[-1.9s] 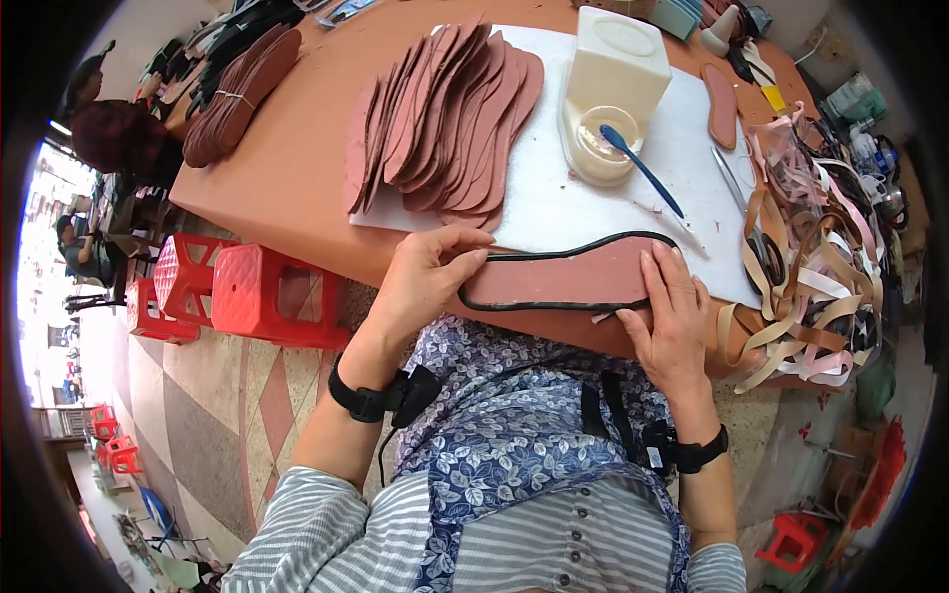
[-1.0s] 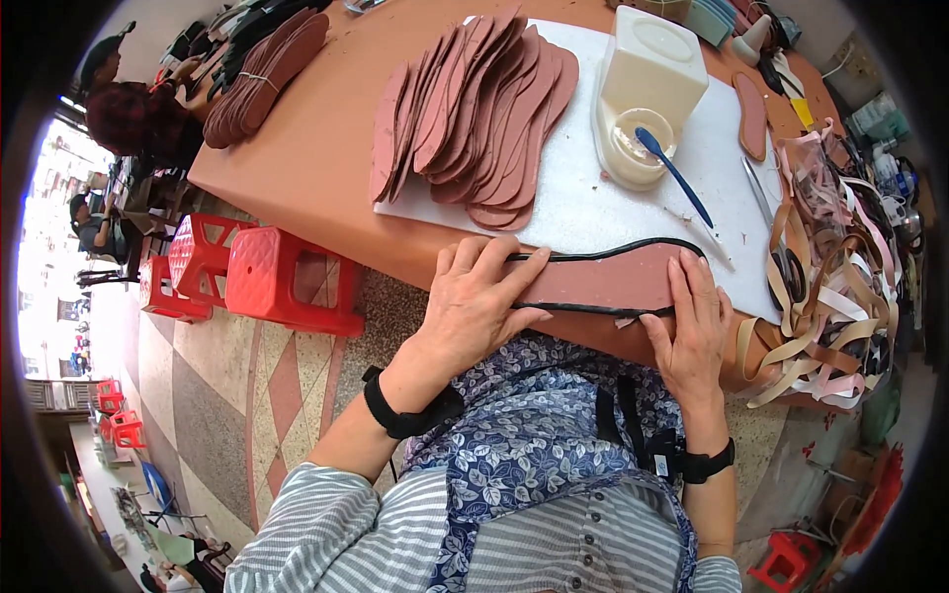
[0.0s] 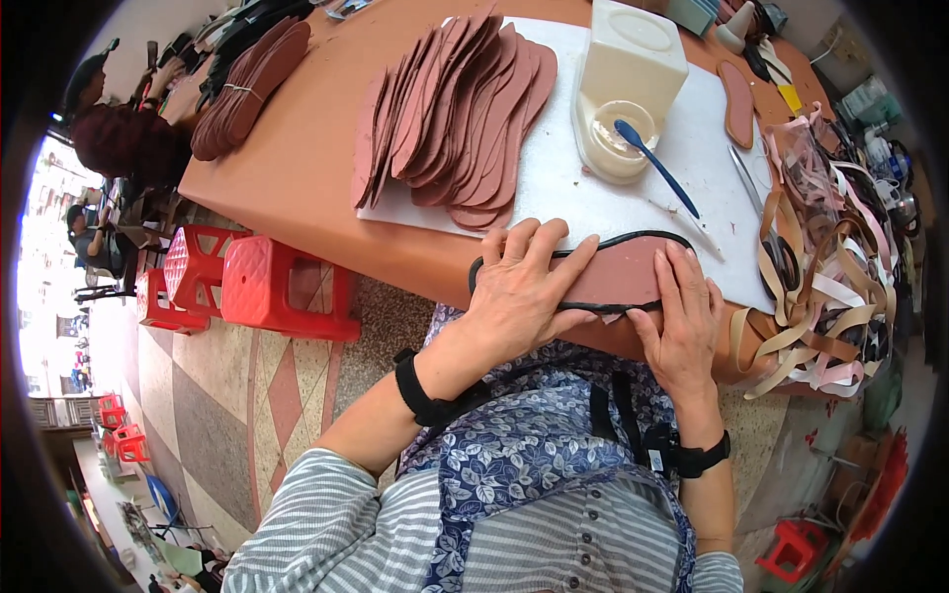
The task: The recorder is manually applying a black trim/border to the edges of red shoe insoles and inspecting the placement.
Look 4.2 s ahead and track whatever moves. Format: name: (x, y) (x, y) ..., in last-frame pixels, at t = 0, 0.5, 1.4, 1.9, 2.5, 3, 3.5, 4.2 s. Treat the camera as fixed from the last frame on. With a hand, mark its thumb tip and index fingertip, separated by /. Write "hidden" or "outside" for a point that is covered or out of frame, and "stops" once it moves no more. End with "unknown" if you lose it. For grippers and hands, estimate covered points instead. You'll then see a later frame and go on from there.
left hand: (587, 319)/(597, 245) (583, 319)/(591, 250) (547, 313)/(546, 255) (539, 311)/(531, 254) (541, 311)/(548, 258) (595, 316)/(593, 240) (592, 315)/(597, 248) (589, 309)/(598, 247)

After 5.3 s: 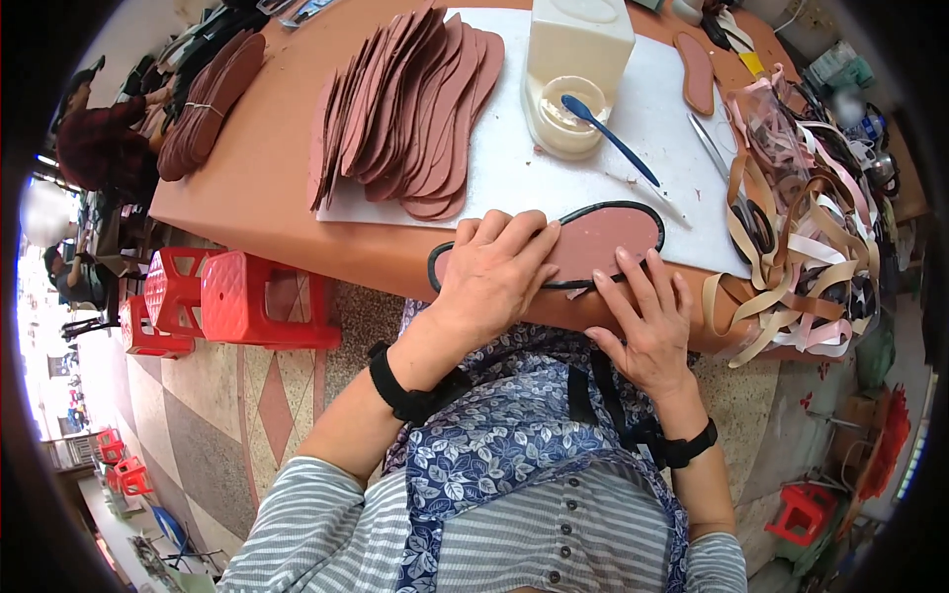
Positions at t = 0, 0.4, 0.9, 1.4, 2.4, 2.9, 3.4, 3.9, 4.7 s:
left hand: (552, 279)/(553, 223) (573, 302)/(556, 227) (570, 293)/(556, 224) (570, 293)/(553, 225) (569, 292)/(556, 225) (572, 291)/(558, 227) (484, 307)/(455, 238) (486, 303)/(465, 242) (528, 299)/(526, 237)
right hand: (589, 331)/(599, 279) (584, 319)/(600, 264) (603, 337)/(627, 282) (596, 344)/(611, 294) (589, 332)/(604, 283) (599, 315)/(613, 264) (598, 310)/(629, 254) stops

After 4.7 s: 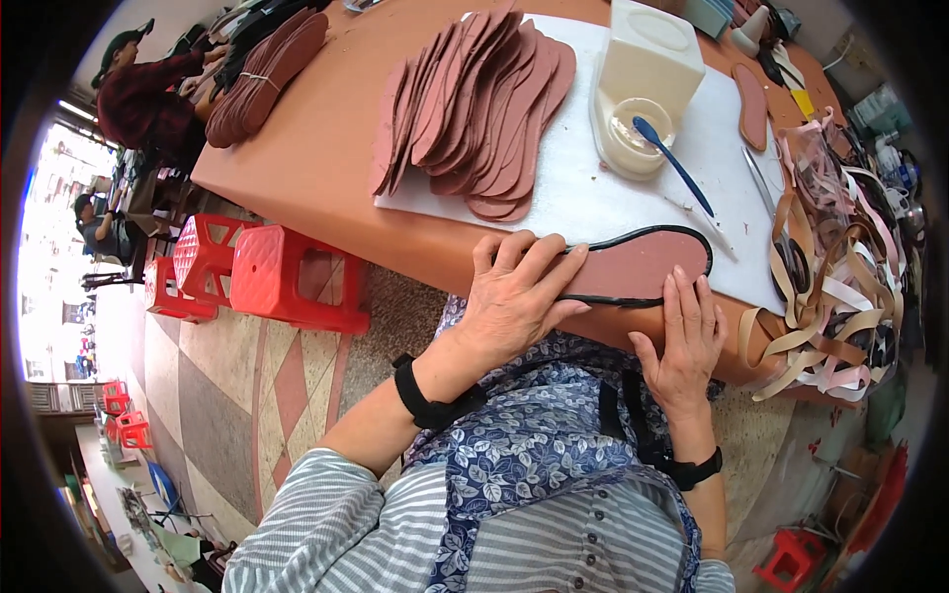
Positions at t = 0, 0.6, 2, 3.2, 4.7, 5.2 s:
red insole with black trim: (605, 271) (621, 268) (622, 268) (647, 263) (768, 101) (760, 99)
left hand: (576, 310)/(582, 250) (609, 309)/(611, 243) (615, 296)/(611, 241) (579, 338)/(591, 251) (593, 259)/(587, 219) (591, 262)/(587, 220)
right hand: (634, 331)/(670, 279) (627, 332)/(664, 281) (616, 346)/(634, 300) (642, 381)/(651, 352) (778, 150)/(774, 153) (768, 136)/(763, 136)

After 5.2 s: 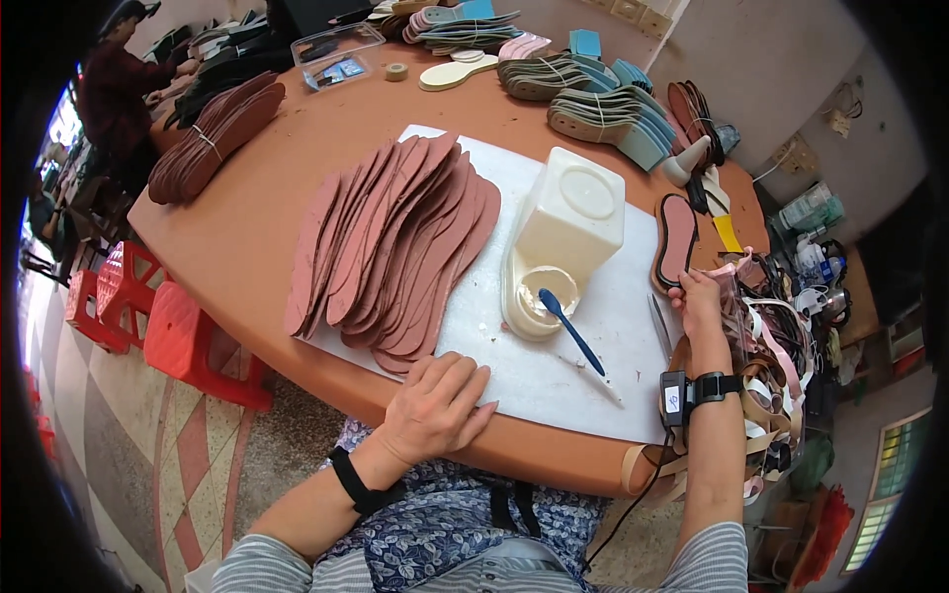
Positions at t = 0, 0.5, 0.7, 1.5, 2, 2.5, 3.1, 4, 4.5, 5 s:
plain red insole: hidden hidden hidden hidden (310, 250) (289, 251) (273, 259) (241, 248) (271, 255) (373, 285)
red insole with printed lettering: hidden hidden hidden hidden hidden hidden hidden (297, 272) (331, 299) (374, 439)
left hand: (485, 406)/(484, 371) (485, 403)/(481, 370) (488, 400)/(485, 369) (308, 292)/(292, 263) (307, 268)/(294, 244) (267, 289)/(279, 254) (266, 311)/(267, 268) (260, 324)/(252, 255) (272, 333)/(279, 288) (362, 345)/(374, 313)
right hand: (679, 268)/(674, 267) (678, 278)/(674, 272) (678, 281)/(684, 275) (580, 428)/(599, 394) stops

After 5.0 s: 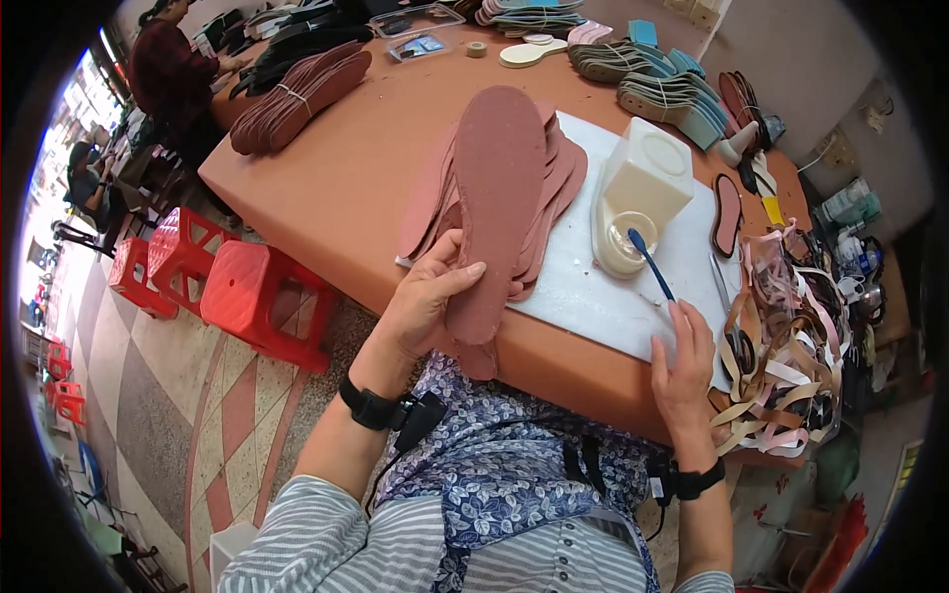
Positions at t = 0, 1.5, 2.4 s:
plain red insole: (492, 211) (330, 177) (499, 168)
red insole with printed lettering: (477, 356) (530, 301) (506, 256)
left hand: (480, 262)/(488, 238) (340, 232)/(352, 201) (466, 230)/(474, 225)
right hand: (657, 340)/(673, 307) (608, 366)/(598, 370) (608, 367)/(589, 344)

